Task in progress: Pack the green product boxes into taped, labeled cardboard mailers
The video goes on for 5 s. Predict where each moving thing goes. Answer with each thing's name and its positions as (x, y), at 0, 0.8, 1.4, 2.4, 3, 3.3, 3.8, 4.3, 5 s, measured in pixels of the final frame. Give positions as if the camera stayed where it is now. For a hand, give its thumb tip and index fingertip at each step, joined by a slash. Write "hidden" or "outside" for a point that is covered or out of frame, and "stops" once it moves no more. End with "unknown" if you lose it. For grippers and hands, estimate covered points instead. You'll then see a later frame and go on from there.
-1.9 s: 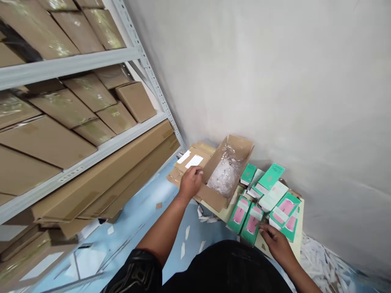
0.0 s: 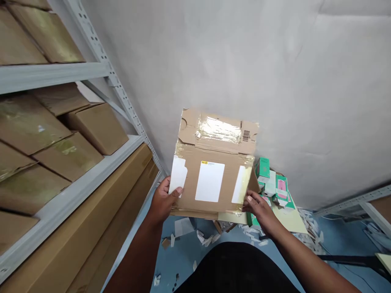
small cardboard mailer with white labels: (213, 165) outside outside outside outside outside outside outside outside
left hand: (181, 186)/(180, 178) (386, 269)/outside outside outside outside outside outside outside outside
right hand: (247, 196)/(241, 193) outside outside outside outside outside outside outside outside

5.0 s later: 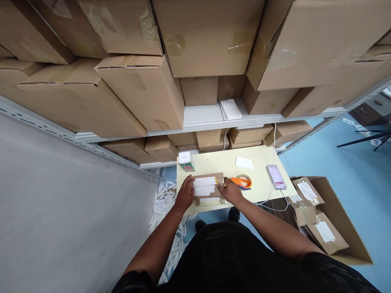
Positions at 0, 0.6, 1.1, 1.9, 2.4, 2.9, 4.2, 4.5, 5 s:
small cardboard mailer with white labels: (207, 188) (215, 190) (215, 190) (220, 189) stops
orange and blue tape dispenser: (242, 182) (241, 182) (244, 180) (211, 201) (211, 199) (211, 189) (215, 188) (241, 177) (250, 177)
left hand: (194, 185)/(197, 179) (201, 189)/(204, 182) (206, 192)/(209, 188) (204, 191)/(206, 192) (202, 190)/(203, 194) (187, 190)/(191, 193) (215, 200)/(208, 179) stops
right hand: (218, 184)/(222, 182) (242, 189)/(242, 185) (250, 188)/(248, 181) (221, 203)/(216, 199) (214, 206)/(219, 200) (213, 190)/(221, 189) (213, 191)/(220, 188) (239, 180)/(248, 179) (244, 179)/(252, 178)

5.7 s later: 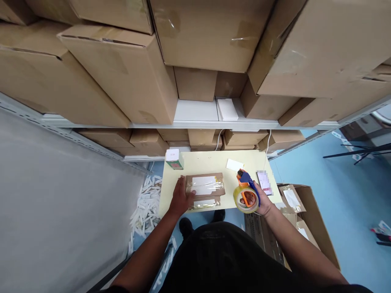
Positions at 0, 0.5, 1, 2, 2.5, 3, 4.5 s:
small cardboard mailer with white labels: (205, 189) (204, 189) (204, 192) (207, 191) (209, 188) (208, 188) outside
orange and blue tape dispenser: (247, 192) (240, 181) (239, 185) stops
left hand: (193, 190)/(184, 176) (190, 187)/(190, 181) (190, 189)/(188, 183) (191, 210)/(189, 194) (193, 190)/(193, 186) unknown
right hand: (252, 182)/(239, 192) (240, 181)/(242, 188) (237, 190)/(238, 190) (222, 199)/(224, 196) (226, 185)/(224, 184) (229, 190)/(227, 190) outside

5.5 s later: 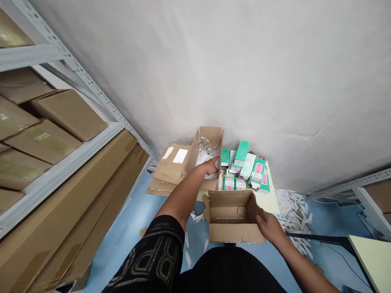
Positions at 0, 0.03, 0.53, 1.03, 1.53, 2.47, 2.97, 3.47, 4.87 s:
small cardboard mailer with white labels: (233, 215) (233, 215) (232, 208) (227, 210) (230, 217) (336, 269) outside outside outside
clear plastic cushioning wrap: (210, 165) (210, 164) (206, 154) (228, 205) (228, 219) (337, 271) outside outside hidden
left hand: (218, 173)/(219, 163) (220, 172)/(220, 163) (202, 153)/(204, 148) (220, 208)/(227, 207) (219, 212)/(236, 210) (323, 250)/(328, 250) outside outside outside
right hand: (257, 215)/(253, 216) (257, 214)/(253, 214) (254, 204)/(250, 203) (248, 211)/(245, 210) (250, 223)/(247, 226) outside unknown

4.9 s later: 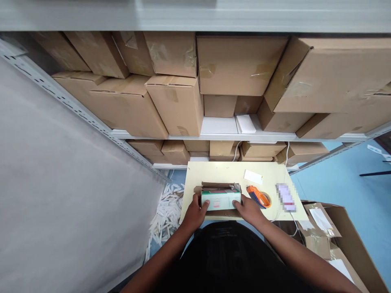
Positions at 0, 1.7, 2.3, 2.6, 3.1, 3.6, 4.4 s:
small cardboard mailer with white labels: (221, 200) (215, 225) outside outside outside outside hidden
green and white product box: (221, 199) (208, 214) outside outside outside outside outside
left hand: (206, 200)/(204, 197) (206, 249)/(198, 244) outside unknown
right hand: (235, 200)/(237, 201) (228, 205)/(233, 209) outside outside outside outside unknown

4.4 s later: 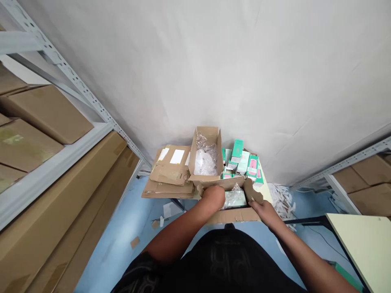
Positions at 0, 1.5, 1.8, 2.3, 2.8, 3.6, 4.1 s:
small cardboard mailer with white labels: (231, 202) (353, 257) outside outside outside outside outside
green and white product box: (235, 200) (351, 256) outside outside outside outside hidden
clear plastic cushioning wrap: (234, 195) (354, 256) outside outside outside hidden hidden
left hand: (221, 198)/(221, 199) (330, 237)/(323, 235) (390, 248)/(376, 231) outside outside outside outside
right hand: (250, 201)/(251, 209) outside/(382, 277) outside outside outside outside outside

